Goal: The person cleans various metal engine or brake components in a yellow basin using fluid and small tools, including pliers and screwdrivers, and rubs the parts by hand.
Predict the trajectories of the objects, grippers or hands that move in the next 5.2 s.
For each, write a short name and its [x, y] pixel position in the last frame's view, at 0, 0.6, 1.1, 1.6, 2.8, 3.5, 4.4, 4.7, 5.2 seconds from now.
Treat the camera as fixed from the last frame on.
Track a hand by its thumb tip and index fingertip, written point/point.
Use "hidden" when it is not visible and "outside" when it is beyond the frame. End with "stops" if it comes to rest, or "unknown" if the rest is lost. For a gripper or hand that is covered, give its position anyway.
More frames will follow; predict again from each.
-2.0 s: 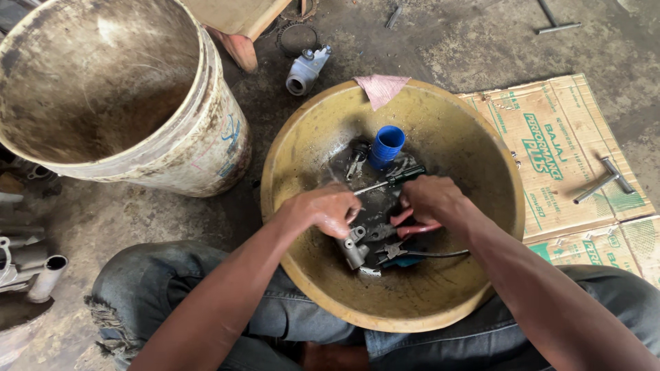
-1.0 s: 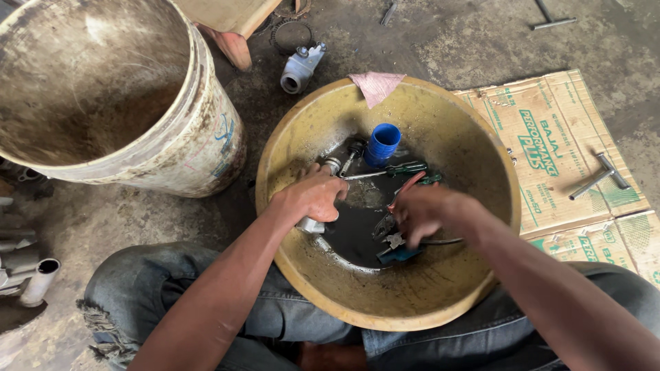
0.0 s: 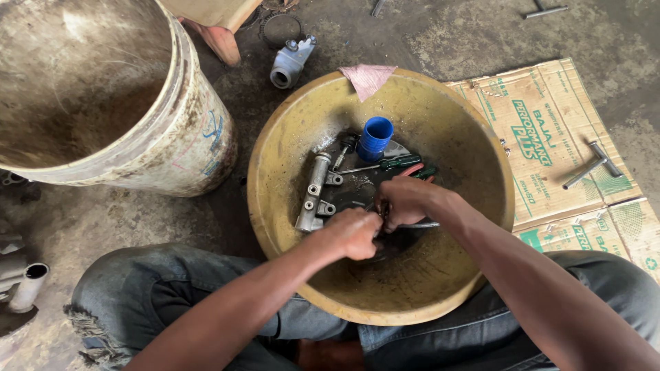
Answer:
red-handled pliers: [408, 176] [408, 176] [408, 176] [408, 176] [373, 231] stops
bare steel circlip pliers: [415, 225] [405, 235] [348, 250] stops
small metal bolts: hidden hidden [354, 173] [351, 167] [334, 165] [357, 186] [343, 165] [338, 204] [359, 187]
left hand: [373, 248]/[366, 238] [353, 238]/[355, 223] [362, 181]/[370, 172] [361, 178]/[366, 168] [343, 149]/[343, 160] [361, 168]/[368, 174] [352, 162]/[357, 175] [362, 176]/[364, 179] [365, 190]/[370, 163]
right hand: [391, 231]/[384, 217] [409, 235]/[407, 228] [420, 224]/[415, 218] [401, 220]/[395, 213] [389, 217]/[395, 211] [366, 171]/[362, 171] [359, 196]/[365, 213] [346, 188]/[345, 197] [360, 185]/[350, 172]

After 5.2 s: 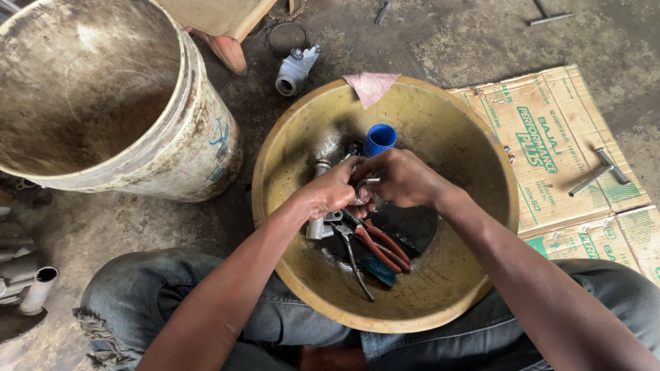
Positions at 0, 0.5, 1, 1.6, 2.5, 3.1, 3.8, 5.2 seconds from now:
blue plastic cup: [379, 140] [379, 140] [379, 140] [379, 140] [380, 144] [411, 157] [409, 147] [393, 139]
small metal bolts: [362, 192] [364, 176] [363, 175] [361, 178] [354, 172] [347, 176] hidden [359, 161]
left hand: [368, 195]/[373, 169] [363, 173]/[371, 172] [357, 178]/[362, 170] [356, 175]/[359, 175] [354, 163]/[365, 167] [349, 161]/[358, 159] [355, 165]/[364, 171] [366, 163]/[365, 147]
right hand: [363, 190]/[353, 177] [372, 169]/[370, 163] [369, 172]/[368, 165] [367, 181]/[365, 168] [390, 162]/[386, 141] [388, 155]/[406, 143] [399, 160]/[406, 140] [377, 165]/[374, 147]

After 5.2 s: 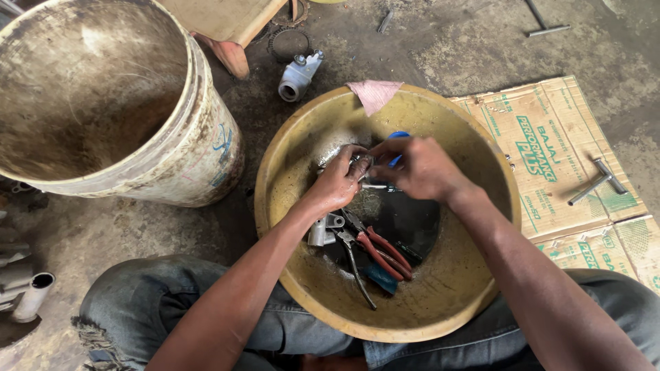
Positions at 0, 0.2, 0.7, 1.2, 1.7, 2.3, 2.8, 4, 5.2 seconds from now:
green-handled screwdriver: [386, 187] [386, 187] [386, 187] [386, 187] [386, 187] [386, 187] [386, 187] [386, 187] [391, 222]
small metal bolts: [361, 167] [363, 171] [364, 166] [366, 150] [408, 127] [460, 99] [526, 179] [516, 165] [516, 165]
metal piston with black seals and spring: [355, 155] [355, 155] [355, 155] [355, 155] [355, 155] [355, 155] [355, 155] [355, 155] [356, 182]
left hand: [367, 169]/[366, 153] [360, 192]/[365, 140] [365, 184]/[367, 167] [355, 152]/[352, 157] [351, 156]/[349, 155] [351, 163]/[349, 159] [353, 175]/[351, 171] [353, 172]/[352, 157] [355, 174]/[361, 183]
right hand: [379, 170]/[376, 153] [376, 175]/[364, 158] [377, 165]/[366, 157] [388, 164]/[375, 148] [386, 188]/[363, 173] [486, 83]/[462, 83] [527, 169]/[530, 176] [504, 116]/[515, 125] [382, 195]/[382, 206]

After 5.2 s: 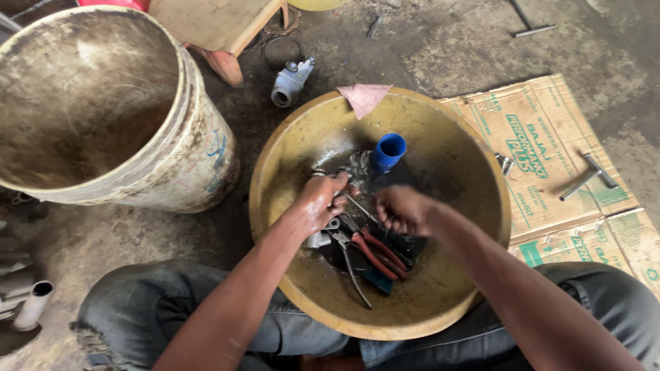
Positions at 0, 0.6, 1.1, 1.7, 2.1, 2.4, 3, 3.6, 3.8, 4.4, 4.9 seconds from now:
metal piston with black seals and spring: [345, 185] [362, 193] [364, 192] [359, 184] [356, 194] [355, 189] [347, 197] [358, 185] [358, 186] [356, 194] [353, 196]
left hand: [345, 177]/[351, 186] [357, 194]/[363, 199] [360, 201]/[359, 194] [356, 192]/[356, 186] [350, 187]/[344, 185] [349, 187]/[356, 181] [349, 181]/[350, 185] [353, 196]/[355, 179] [354, 202]/[356, 180] [354, 207]/[356, 189] [353, 208]/[350, 194]
right hand: [373, 197]/[373, 208] [370, 206]/[359, 185] [372, 201]/[361, 182] [366, 197]/[361, 182] [371, 194]/[366, 184] [384, 195]/[376, 184] [356, 187]/[355, 196] [367, 196]/[358, 179] [368, 196]/[360, 177] [364, 180]/[363, 191] [378, 194]/[370, 192]

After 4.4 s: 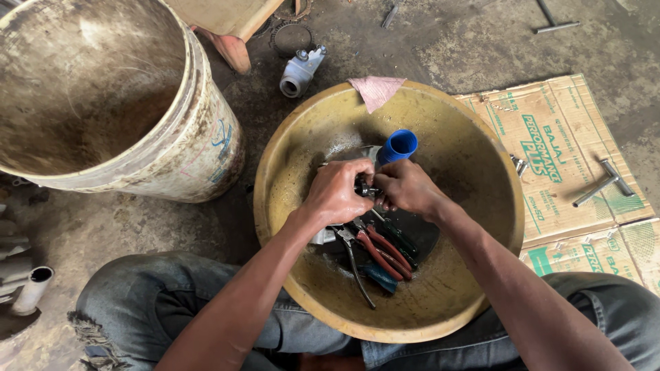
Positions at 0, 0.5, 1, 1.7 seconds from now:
metal piston with black seals and spring: [366, 190] [363, 191] [356, 183] [349, 197]
left hand: [364, 203]/[367, 185] [363, 204]/[361, 189] [363, 197]/[362, 184] [362, 183]/[367, 181]
right hand: [375, 176]/[373, 187] [389, 191]/[381, 188] [384, 172]/[376, 185] [370, 179]/[370, 169]

